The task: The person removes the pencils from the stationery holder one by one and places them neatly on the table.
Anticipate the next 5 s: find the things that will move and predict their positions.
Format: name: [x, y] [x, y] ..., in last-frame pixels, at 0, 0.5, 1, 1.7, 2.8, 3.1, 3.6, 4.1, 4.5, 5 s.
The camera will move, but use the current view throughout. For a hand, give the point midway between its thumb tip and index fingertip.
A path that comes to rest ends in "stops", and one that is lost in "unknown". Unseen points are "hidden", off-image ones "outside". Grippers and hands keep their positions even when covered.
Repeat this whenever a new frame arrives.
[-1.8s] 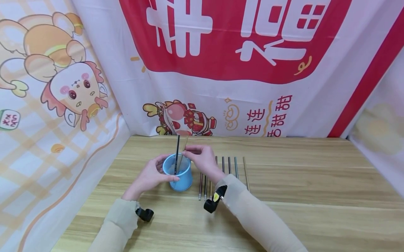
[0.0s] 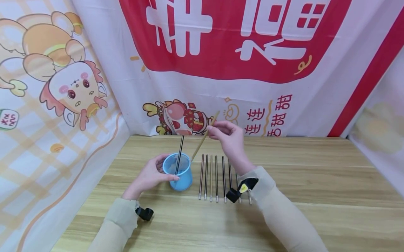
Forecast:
gold pencil: [205, 137] [224, 139] [242, 154] [256, 166] [256, 180] stops
right hand: [207, 126] [226, 129] [242, 138] [252, 152] [251, 166] [250, 166] [250, 165] [249, 149] [233, 141] [204, 147]

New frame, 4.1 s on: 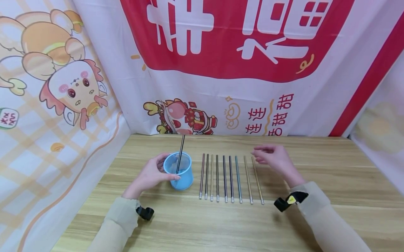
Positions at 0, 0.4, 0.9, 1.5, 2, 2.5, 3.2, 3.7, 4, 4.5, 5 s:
black pencil: [181, 154] [181, 154] [181, 154] [181, 154] [181, 154] [181, 155] [188, 144] [203, 133] [218, 129] [239, 132] [256, 138]
right hand: [250, 149] [234, 141] [206, 147] [182, 151] [178, 150] [178, 148] [186, 137] [204, 125] [218, 121] [239, 123] [254, 129]

